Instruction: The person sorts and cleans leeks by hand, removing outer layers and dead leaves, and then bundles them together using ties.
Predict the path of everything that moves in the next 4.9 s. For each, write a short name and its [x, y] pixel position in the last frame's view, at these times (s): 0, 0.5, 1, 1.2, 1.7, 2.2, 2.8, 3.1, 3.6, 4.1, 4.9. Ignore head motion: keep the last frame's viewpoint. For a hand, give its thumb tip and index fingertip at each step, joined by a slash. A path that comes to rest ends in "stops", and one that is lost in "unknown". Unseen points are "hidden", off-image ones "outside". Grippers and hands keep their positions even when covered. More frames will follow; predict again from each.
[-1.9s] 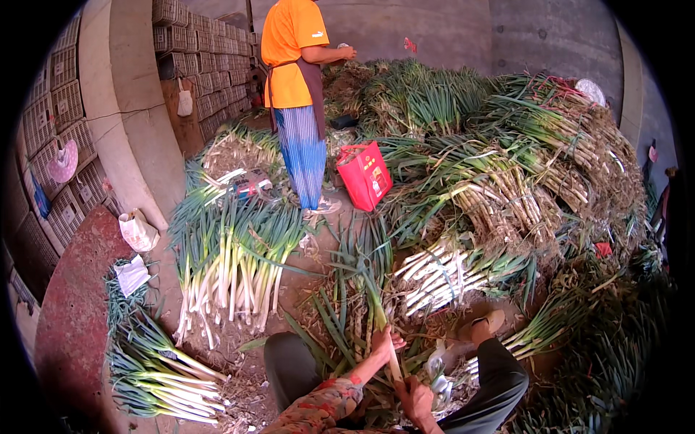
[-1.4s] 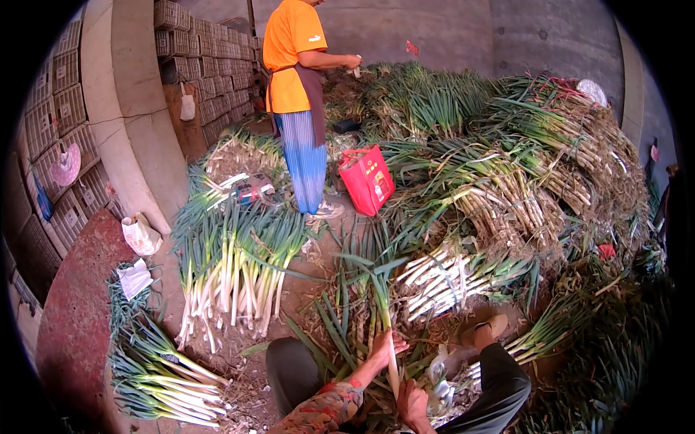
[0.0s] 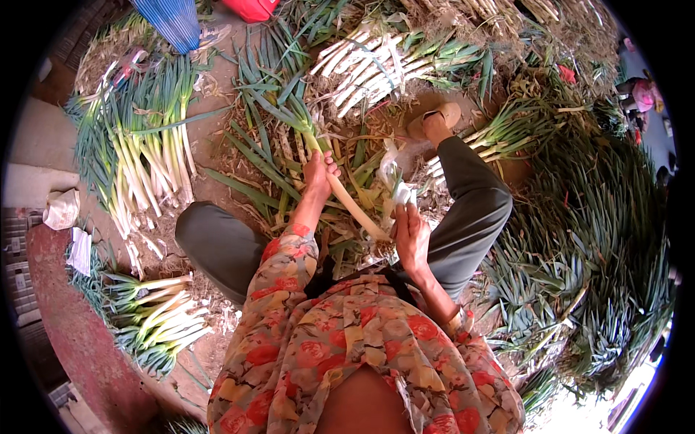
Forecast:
leek with long white stalk: [319, 157] [326, 146] [352, 135] [356, 158] [292, 236] [251, 236] [72, 130] [113, 192] [119, 184] [116, 185] hidden
left hand: [315, 150]/[331, 152] [317, 141]/[325, 150] [344, 141]/[357, 138] [368, 165]/[376, 166] [308, 266]/[301, 240] [256, 313]/[241, 292] [152, 206]/[161, 203] [149, 214]/[149, 215] [153, 196]/[149, 197] [167, 224]/[162, 228] [251, 247]/[255, 235]
right hand: [400, 210]/[396, 214] [410, 212]/[418, 196] [380, 222]/[375, 221] [385, 222]/[380, 228] [362, 151]/[336, 157] [406, 74]/[372, 50] [71, 152]/[74, 76] [291, 197]/[288, 182] [342, 229]/[347, 218] [359, 239]/[362, 229] [339, 244]/[341, 236]

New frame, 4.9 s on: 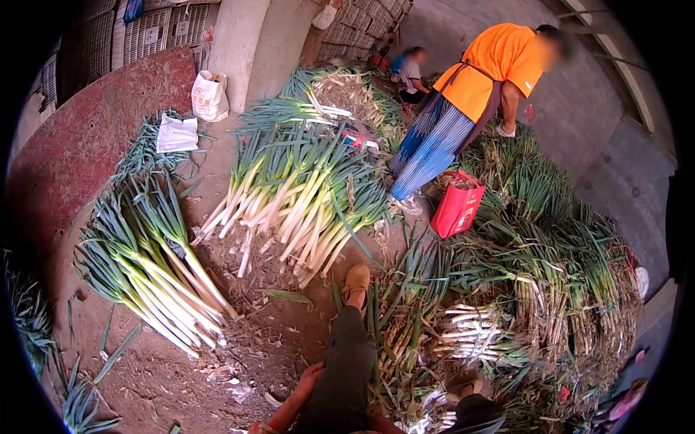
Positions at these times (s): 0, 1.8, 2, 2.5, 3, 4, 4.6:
leek with green top and roots: hidden [409, 347] [409, 347] [431, 337] [499, 389] [494, 378] [444, 368]
left hand: [325, 369]/[332, 363] [379, 417]/[381, 410] [379, 402]/[380, 393] [356, 402]/[351, 401] [461, 373]/[457, 368] [470, 343]/[461, 348] [463, 337]/[458, 335]
right hand: [366, 416]/[368, 413] [409, 363]/[404, 365] [389, 357]/[388, 362] [426, 351]/[420, 354] outside outside/[484, 423] [468, 355]/[457, 355]

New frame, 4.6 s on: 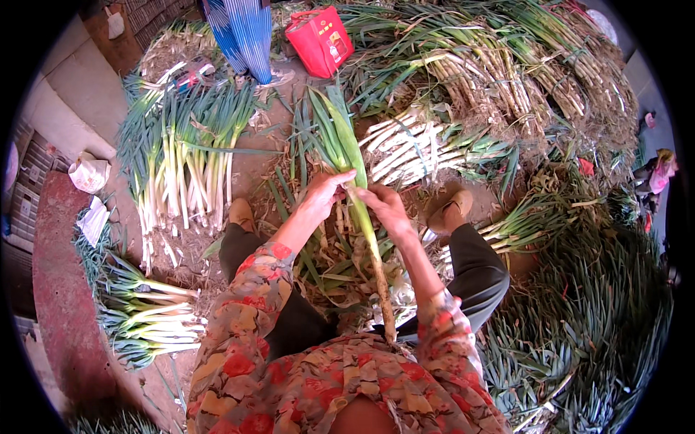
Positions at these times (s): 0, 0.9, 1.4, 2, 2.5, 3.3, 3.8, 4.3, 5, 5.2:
leek with green top and roots: [364, 217] [328, 206] [338, 192] [341, 222] [345, 220] [312, 201] [350, 218] [362, 217] [369, 215] [368, 216]
long green outer leek leaf: hidden [641, 296] [382, 221] stops
left hand: [352, 171]/[349, 172] [307, 168]/[311, 170] [311, 152]/[333, 154] [317, 173]/[327, 176] [331, 179]/[339, 183] [261, 151]/[283, 153] [341, 184]/[360, 196] [373, 212]/[376, 199] [384, 224]/[387, 200] [380, 231]/[384, 201]
right hand: [364, 192]/[362, 195] [607, 343]/[607, 343] [352, 275]/[349, 271] [345, 256]/[358, 244] [359, 229]/[362, 234] [500, 337]/[498, 347] [362, 199]/[367, 175] [377, 205]/[381, 214] [428, 183]/[419, 189] [398, 198]/[409, 204]

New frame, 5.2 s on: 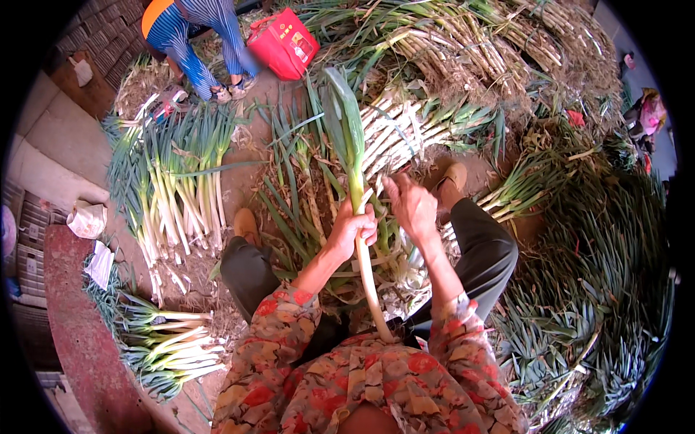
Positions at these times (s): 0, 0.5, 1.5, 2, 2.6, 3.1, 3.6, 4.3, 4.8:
leek with green top and roots: [358, 208] [366, 213] [345, 220] [301, 210] [322, 191] [334, 233] [319, 250] [392, 225] [445, 199]
left hand: [372, 222]/[371, 191] [371, 217]/[386, 201] [346, 181]/[356, 189] [273, 161]/[291, 167] [316, 183]/[341, 184] [325, 299]/[312, 266] [297, 299]/[287, 278] [202, 318]/[211, 328] [215, 361]/[203, 349]
right hand: [384, 184]/[398, 188] [422, 165]/[416, 171] [416, 207]/[403, 222] [476, 301]/[485, 296] [360, 312]/[359, 306] [383, 202]/[364, 209] [348, 175]/[326, 176] [449, 160]/[432, 153] [513, 158]/[497, 146]

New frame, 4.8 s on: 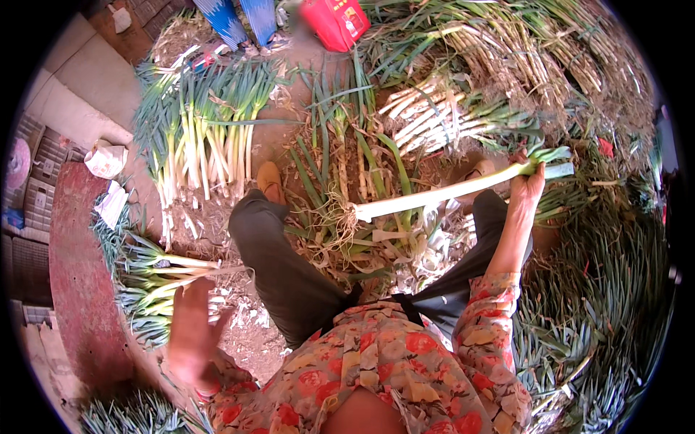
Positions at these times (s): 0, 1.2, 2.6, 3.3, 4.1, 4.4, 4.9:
leek with green top and roots: [472, 187] [441, 178] [180, 133] hidden hidden hidden hidden
thick leek with branching green leaves: [362, 163] [362, 163] [362, 163] [362, 163] [341, 147] [353, 157] [458, 187]
left hand: [219, 302]/[209, 286] [330, 223]/[326, 214] [199, 179]/[206, 182] [226, 111]/[218, 98] [283, 149]/[287, 140] [301, 148]/[301, 141] [411, 151]/[401, 148]
right hand: [542, 161]/[529, 146] [532, 135]/[518, 127] [357, 207]/[360, 201] [308, 194]/[306, 185] [341, 194]/[348, 193] [382, 213]/[383, 216] [535, 305]/[542, 266]

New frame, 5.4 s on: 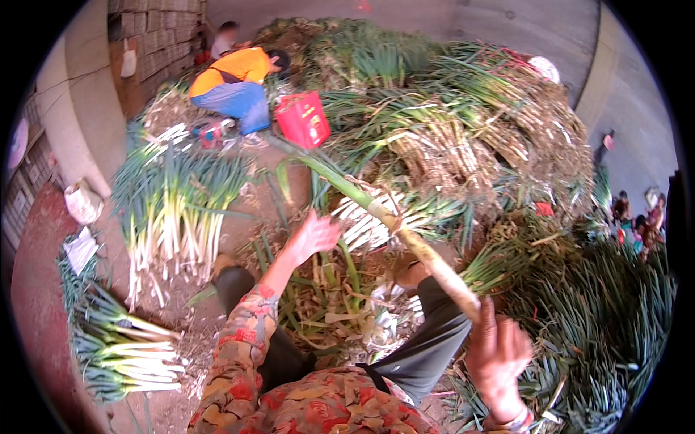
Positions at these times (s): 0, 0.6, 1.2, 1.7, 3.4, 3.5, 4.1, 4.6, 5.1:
thick leek with branching green leaves: [391, 220] [312, 266] [314, 251] [302, 240] [256, 230] [258, 231] [275, 224] [280, 241] [293, 230]
left hand: [305, 200]/[321, 204] [292, 208]/[302, 207] [268, 200]/[297, 200] [277, 201]/[288, 208] [225, 195]/[239, 201] [228, 194]/[242, 201] [245, 181]/[279, 180] [255, 191]/[271, 194] [271, 193]/[288, 198]
right hand: [489, 321]/[492, 297] [300, 243]/[315, 240] [529, 318]/[530, 312] [544, 267]/[531, 271] [508, 383]/[506, 373] [509, 369]/[507, 358] [309, 299]/[309, 299] [311, 284]/[309, 292] [323, 280]/[314, 285]

